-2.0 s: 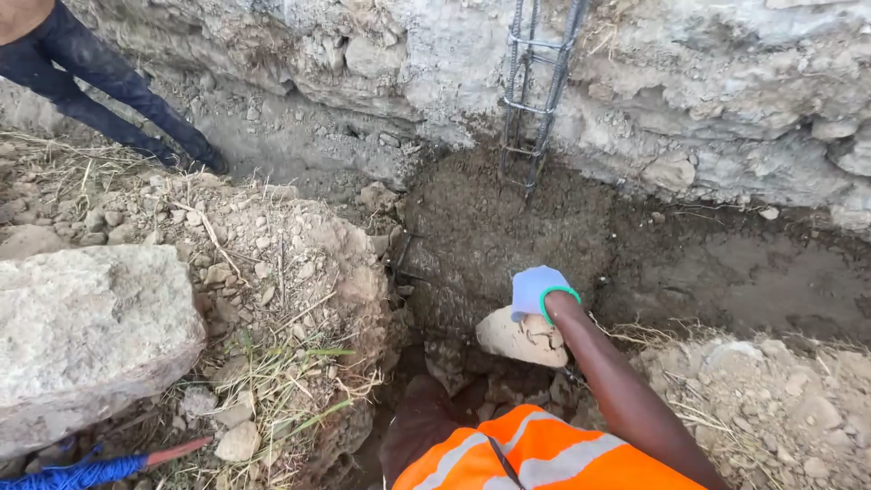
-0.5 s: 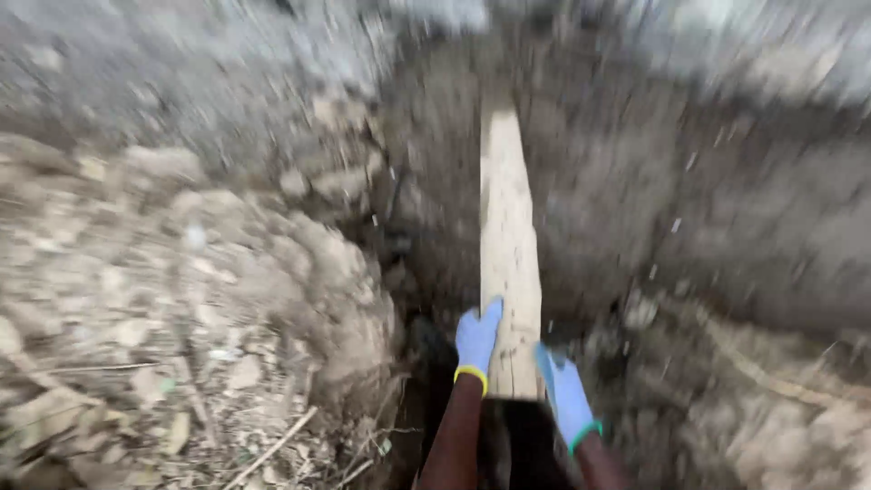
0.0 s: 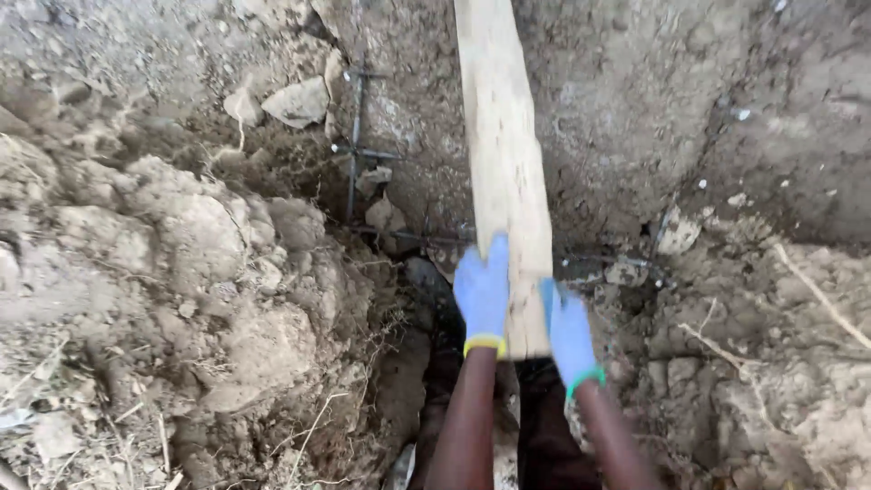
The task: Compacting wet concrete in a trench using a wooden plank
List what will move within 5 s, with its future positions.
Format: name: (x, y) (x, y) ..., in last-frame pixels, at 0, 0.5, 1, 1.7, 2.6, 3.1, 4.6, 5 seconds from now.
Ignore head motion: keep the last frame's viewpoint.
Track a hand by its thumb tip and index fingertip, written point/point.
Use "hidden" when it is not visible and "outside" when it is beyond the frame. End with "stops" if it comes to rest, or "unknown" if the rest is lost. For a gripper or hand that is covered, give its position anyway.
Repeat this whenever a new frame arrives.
wooden plank: (506, 163) (504, 155) (497, 113) (499, 189) (487, 244) (511, 252) (534, 180) (574, 198)
left hand: (507, 231)/(493, 256) (503, 213)/(497, 238) (496, 153)/(483, 182) (502, 234)/(501, 247) (497, 323)/(497, 317) (521, 339)/(511, 343) (541, 223)/(513, 230) (569, 255)/(546, 261)
right hand: (547, 290)/(539, 301) (537, 262)/(535, 281) (536, 201)/(534, 222) (538, 285)/(541, 308) (549, 379)/(548, 391) (558, 394)/(551, 420) (534, 283)/(518, 287) (560, 322)/(557, 344)

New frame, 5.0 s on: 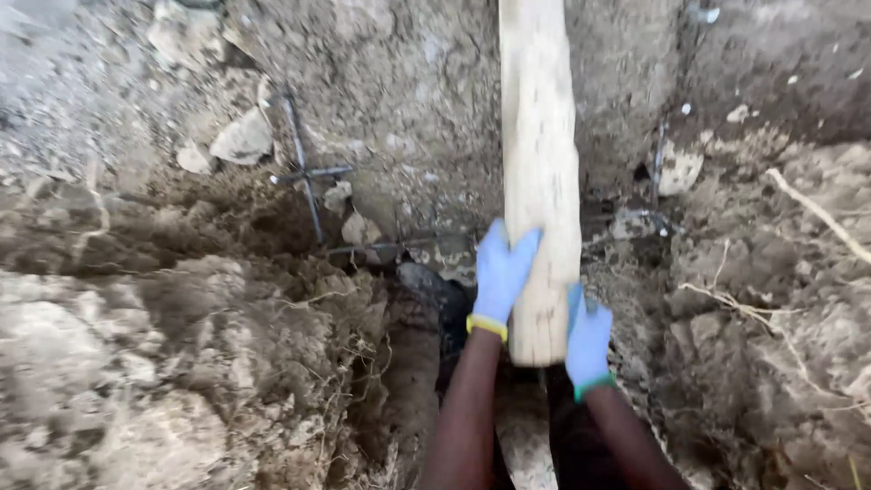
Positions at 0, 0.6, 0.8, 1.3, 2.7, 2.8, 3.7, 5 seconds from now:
wooden plank: (539, 163) (576, 127) (591, 137) (598, 150) (615, 127) (611, 138) (570, 196) (476, 147)
left hand: (537, 231)/(516, 243) (586, 163)/(544, 159) (604, 194)/(563, 198) (611, 217)/(579, 222) (608, 149)/(580, 162) (606, 186)/(581, 204) (560, 262)/(552, 287) (486, 205)/(470, 210)
right hand: (564, 299)/(566, 324) (602, 231)/(583, 235) (597, 252)/(582, 277) (597, 306)/(591, 300) (623, 236)/(602, 247) (615, 278)/(596, 293) (610, 354)/(602, 360) (515, 279)/(504, 276)

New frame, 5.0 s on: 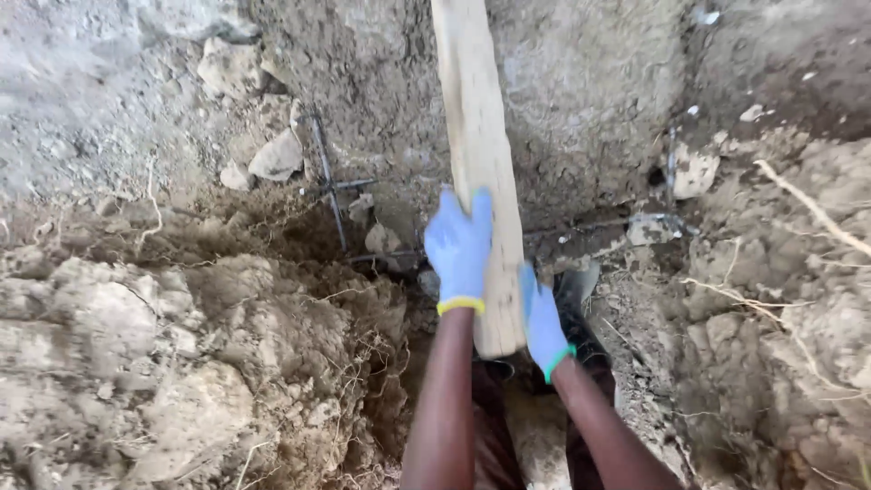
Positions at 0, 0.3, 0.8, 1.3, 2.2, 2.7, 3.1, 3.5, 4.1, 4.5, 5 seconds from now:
wooden plank: (480, 157) (506, 193) (507, 213) (452, 165) (457, 174) (471, 197) (493, 226) (431, 146) (496, 233) (445, 168) (496, 250)
left hand: (488, 209)/(474, 214) (499, 257)/(496, 276) (494, 268)/(498, 297) (464, 186)/(432, 187) (448, 188)/(443, 203) (473, 265)/(477, 274) (488, 292)/(498, 314) (419, 137)/(407, 165) (501, 310)/(504, 337) (416, 168)/(426, 203) (509, 338)/(508, 352)
right hand: (522, 282)/(513, 280) (560, 322)/(553, 348) (565, 349)/(562, 374) (514, 246)/(510, 271) (517, 252)/(515, 275) (541, 329)/(535, 341) (566, 348)/(560, 372) (466, 208)/(457, 233) (573, 373)/(567, 397) (505, 215)/(519, 249) (570, 389)/(564, 415)

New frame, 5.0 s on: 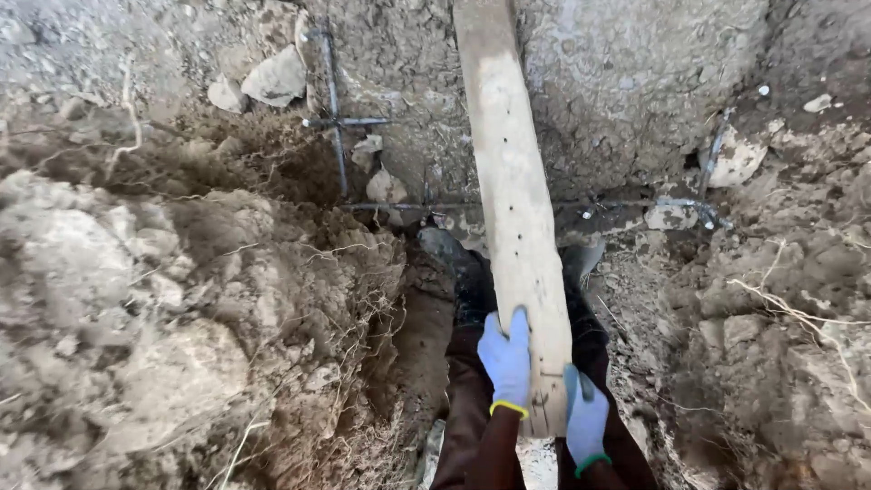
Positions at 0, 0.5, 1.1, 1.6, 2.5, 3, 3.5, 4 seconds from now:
wooden plank: (514, 211) (527, 116) (528, 137) (526, 95) (576, 171) (624, 119) (587, 197) (492, 162)
left hand: (519, 307)/(513, 320) (513, 161)/(500, 191) (520, 177)/(501, 195) (500, 113)/(496, 133) (546, 246)/(548, 266) (588, 137)/(589, 169) (554, 281)/(555, 314) (497, 244)/(522, 272)
right hand: (569, 363)/(558, 387) (555, 241)/(548, 257) (557, 245)/(548, 272) (554, 202)/(540, 219) (593, 329)/(594, 362) (620, 200)/(627, 202) (593, 338)/(586, 357) (563, 276)/(562, 300)

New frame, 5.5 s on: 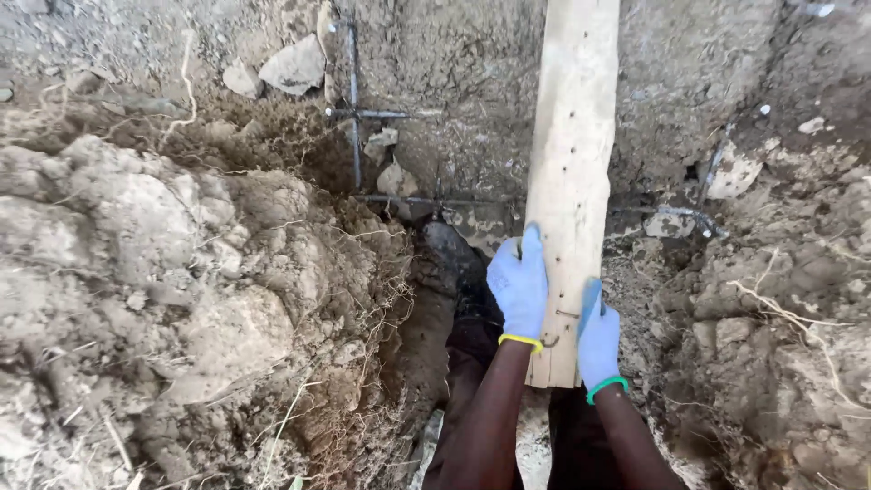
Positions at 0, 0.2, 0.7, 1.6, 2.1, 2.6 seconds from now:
wooden plank: (572, 170) (521, 202) (486, 184) (522, 340) outside outside
left hand: (534, 233)/(531, 261) (497, 276)/(510, 303) (480, 267)/(490, 291) outside unknown
right hand: (594, 295)/(582, 328) (563, 321)/(560, 350) (542, 300)/(541, 322) (585, 384)/(578, 393) outside outside

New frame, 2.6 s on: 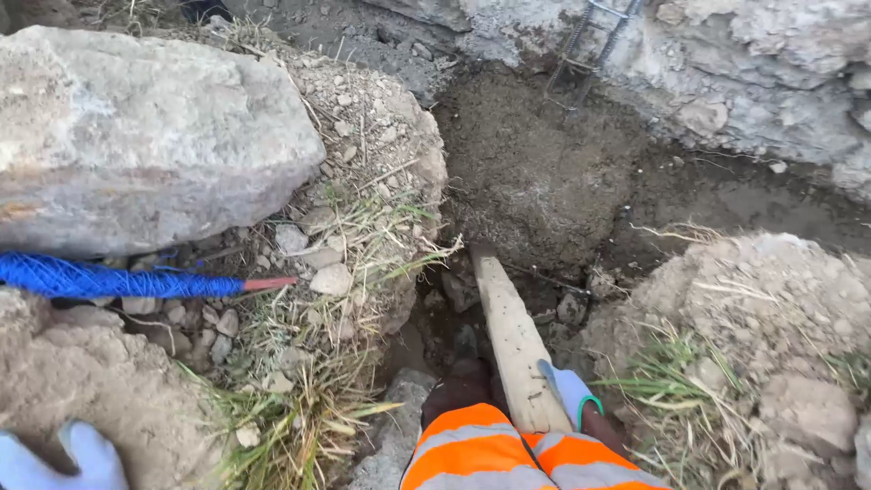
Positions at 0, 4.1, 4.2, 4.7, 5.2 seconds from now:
wooden plank: (514, 338) (572, 261) (575, 260) (582, 269) (577, 257)
right hand: (539, 359)/(540, 386) (587, 325)/(580, 324) (583, 323)/(581, 334) (564, 337)/(586, 309) (563, 289)/(557, 301)

